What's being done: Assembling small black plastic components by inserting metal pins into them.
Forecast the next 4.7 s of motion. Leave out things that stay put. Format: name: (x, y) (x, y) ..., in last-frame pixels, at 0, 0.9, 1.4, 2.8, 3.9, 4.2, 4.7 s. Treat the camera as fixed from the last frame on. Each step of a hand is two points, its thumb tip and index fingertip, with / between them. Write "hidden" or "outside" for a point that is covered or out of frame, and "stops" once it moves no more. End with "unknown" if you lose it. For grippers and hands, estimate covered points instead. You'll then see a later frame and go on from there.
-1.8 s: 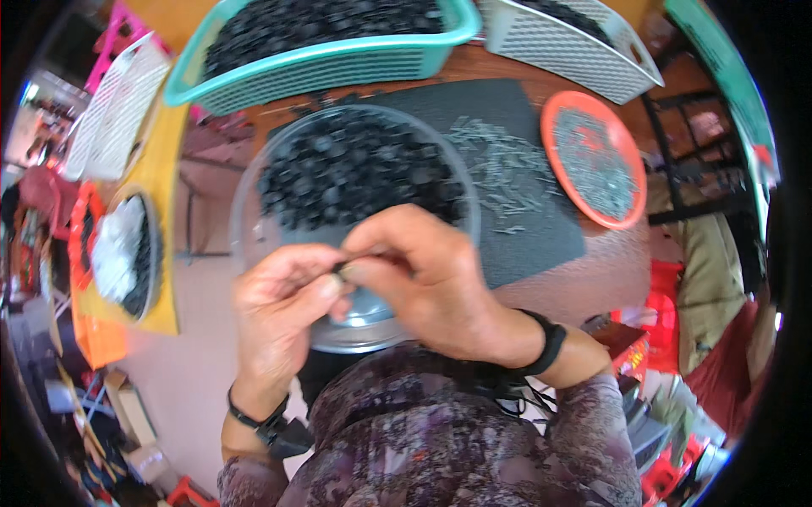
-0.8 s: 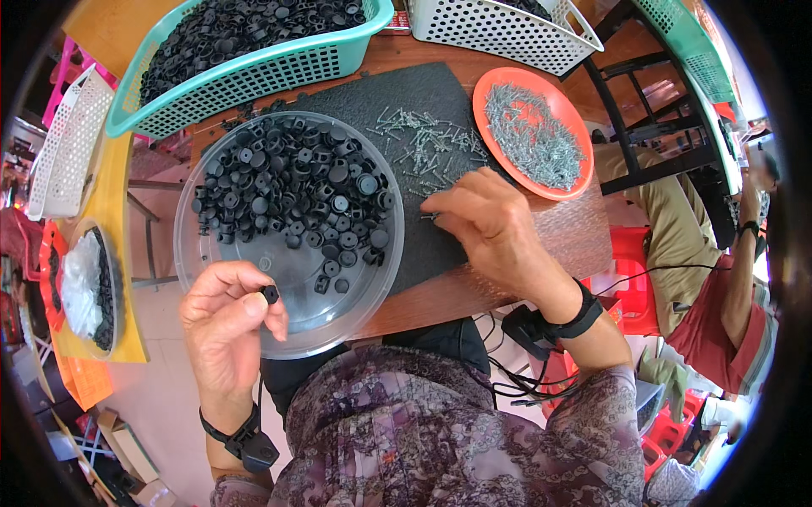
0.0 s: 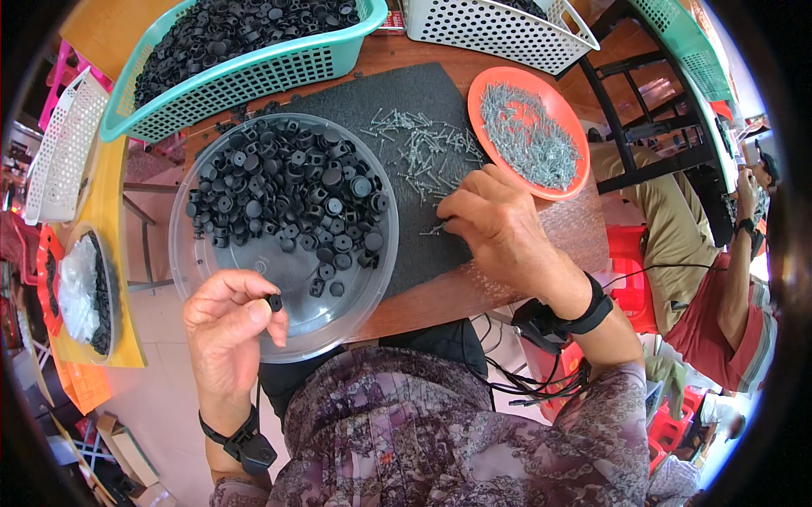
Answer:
small black plastic plug: (273, 302) (272, 301) (277, 310) (279, 294) (237, 283) (240, 281) (234, 286)
small coiled metal pin: hidden hidden (401, 237) hidden (249, 279) (251, 276) (245, 282)
round black plastic cap: hidden hidden hidden hidden (294, 280) (276, 284) (266, 281)
left hand: (259, 304)/(265, 290) (260, 303)/(265, 289) (253, 309)/(278, 294) (266, 293)/(272, 273) (230, 288)/(238, 272) (231, 285)/(237, 269) (218, 290)/(234, 273)
right hand: (461, 223)/(453, 215) (458, 226)/(461, 221) (425, 238)/(418, 221) (308, 296)/(294, 294) (323, 292)/(306, 279) (301, 292)/(280, 270) (280, 298)/(268, 265)

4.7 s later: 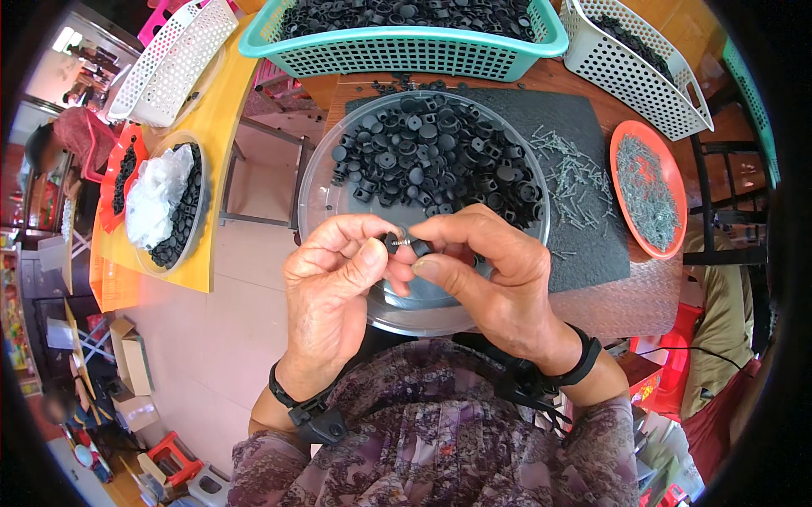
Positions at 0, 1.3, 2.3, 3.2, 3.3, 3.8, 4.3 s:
small black plastic plug: (390, 242) (398, 251) (415, 250) (414, 257) stops
left hand: (374, 240)/(389, 230) (399, 263)/(390, 236) (421, 263)/(408, 241) (421, 272)/(411, 238) (421, 273)/(410, 239) (426, 278)/(418, 227) (428, 273)/(417, 245)
right hand: (428, 269)/(431, 234) (445, 258)/(431, 228) (442, 254)/(437, 223) (440, 258)/(435, 242) (439, 257)/(437, 242) (441, 258)/(435, 242) (439, 255)/(439, 248)

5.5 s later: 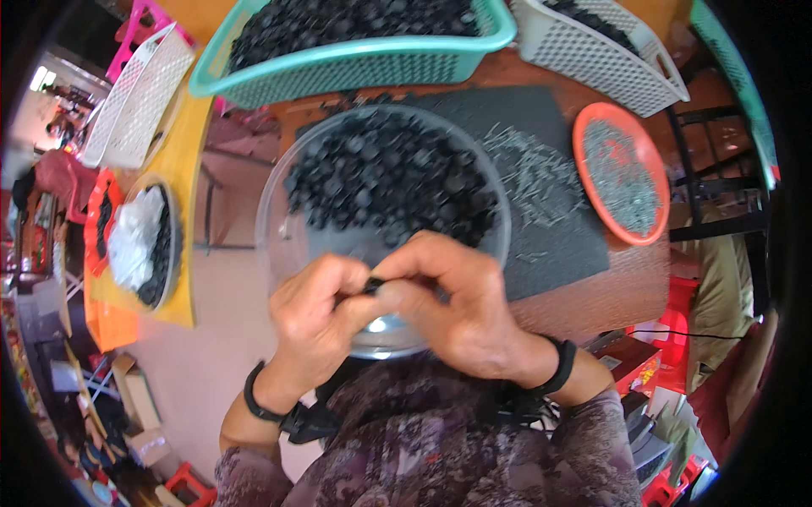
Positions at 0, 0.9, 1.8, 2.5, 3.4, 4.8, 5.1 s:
small black plastic plug: hidden hidden (381, 283) (378, 289) (356, 290) (377, 294) (380, 294)
left hand: (394, 301)/(359, 289) (388, 300)/(382, 276) (374, 295)/(378, 279) (378, 306)/(367, 280) (354, 301)/(344, 273) (376, 305)/(376, 276) (383, 307)/(380, 277)
right hand: (388, 293)/(386, 280) (580, 27)/(578, 11) (438, 278)/(425, 266) (395, 285)/(393, 271) (546, 250)/(550, 238) (417, 307)/(421, 299) (407, 297)/(411, 292)

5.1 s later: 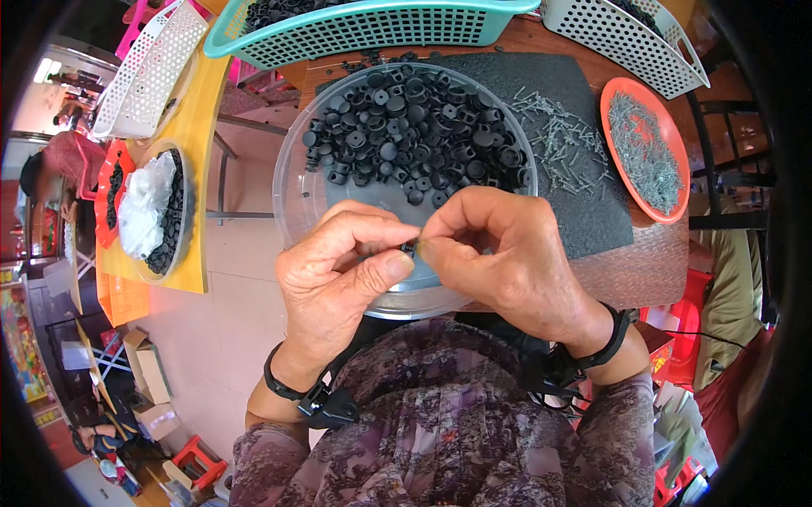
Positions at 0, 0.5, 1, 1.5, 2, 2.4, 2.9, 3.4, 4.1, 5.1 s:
small black plastic plug: (407, 248) (374, 231) (376, 239) (371, 236) (357, 238) (369, 241) (381, 237) (381, 239) (386, 238) (385, 247)
small coiled metal pin: (416, 241) (388, 232) (389, 238) (385, 235) (366, 236) (382, 240) hidden hidden hidden hidden
round black plastic cap: hidden (432, 236) (416, 232) (397, 228) (388, 245) (396, 233) (399, 232) (400, 231) (398, 230) (393, 241)
left hand: (409, 262)/(407, 230) (374, 240)/(371, 214) (374, 247)/(371, 221) (369, 248)/(362, 219) (344, 243)/(357, 222) (363, 254)/(357, 224) (382, 253)/(365, 226) (390, 257)/(369, 233) (398, 256)/(374, 231) (404, 269)/(383, 230)
right hand: (437, 252)/(441, 248) (451, 241)/(446, 224) (445, 259)/(437, 241) (412, 242)/(414, 215) (404, 259)/(399, 231) (411, 249)/(404, 214) (413, 248)/(402, 208) (414, 242)/(402, 207) (414, 237)/(406, 211) (409, 242)/(402, 231)

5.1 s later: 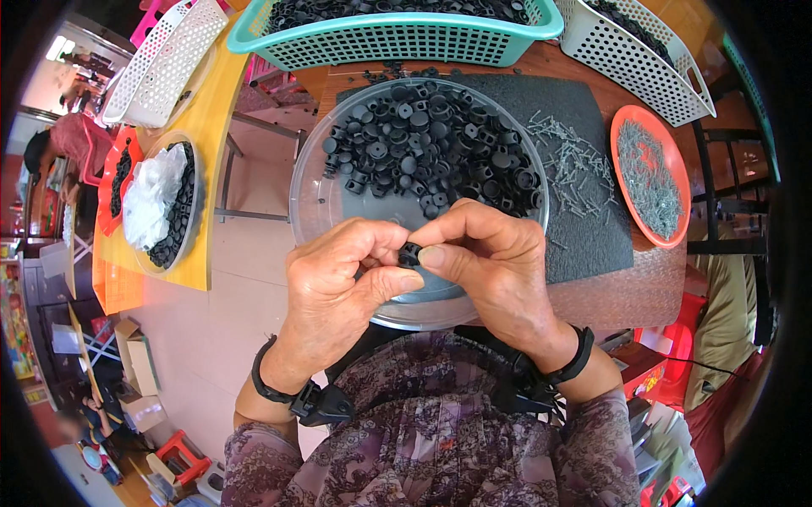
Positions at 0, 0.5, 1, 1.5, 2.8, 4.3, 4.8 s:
left hand: (419, 281)/(402, 242) (423, 283)/(399, 253) (425, 285)/(397, 260) (433, 275)/(402, 249) (442, 269)/(450, 248) (422, 278)/(425, 251) (434, 276)/(430, 254)
right hand: (426, 256)/(421, 244) (428, 262)/(428, 254) (429, 260)/(426, 253) (429, 246)/(430, 243) (654, 44)/(655, 39) (461, 271)/(463, 269) (453, 268)/(455, 242)

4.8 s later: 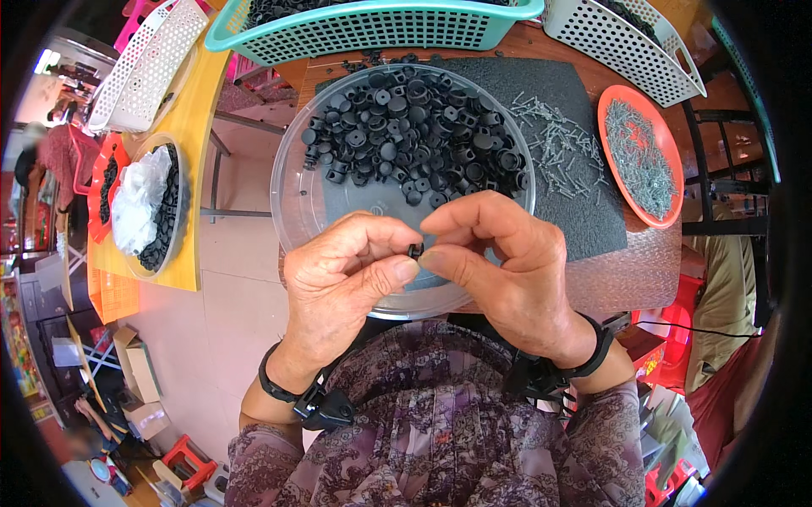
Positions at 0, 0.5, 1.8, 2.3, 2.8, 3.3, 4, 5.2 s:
small black plastic plug: (415, 251) (386, 243) (344, 227) (322, 218) (338, 227) (360, 239) (357, 235) (377, 234)
small coiled metal pin: (412, 250) (401, 245) (358, 224) (335, 212) (352, 225) (376, 238) (371, 234) (387, 234)
round black plastic cap: hidden hidden hidden (391, 203) (381, 217) (390, 229) (387, 232) (404, 230)
left hand: (419, 265)/(414, 243) (387, 257)/(386, 238) (343, 240)/(334, 216) (320, 223)/(313, 207) (336, 236)/(328, 212) (359, 253)/(345, 223) (353, 248)/(349, 218) (377, 254)/(361, 222)
right hand: (439, 256)/(439, 229) (450, 235)/(453, 212) (416, 184)/(403, 168) (424, 202)/(418, 196) (403, 232)/(402, 220) (398, 248)/(398, 222) (395, 250)/(391, 218) (418, 245)/(403, 210)

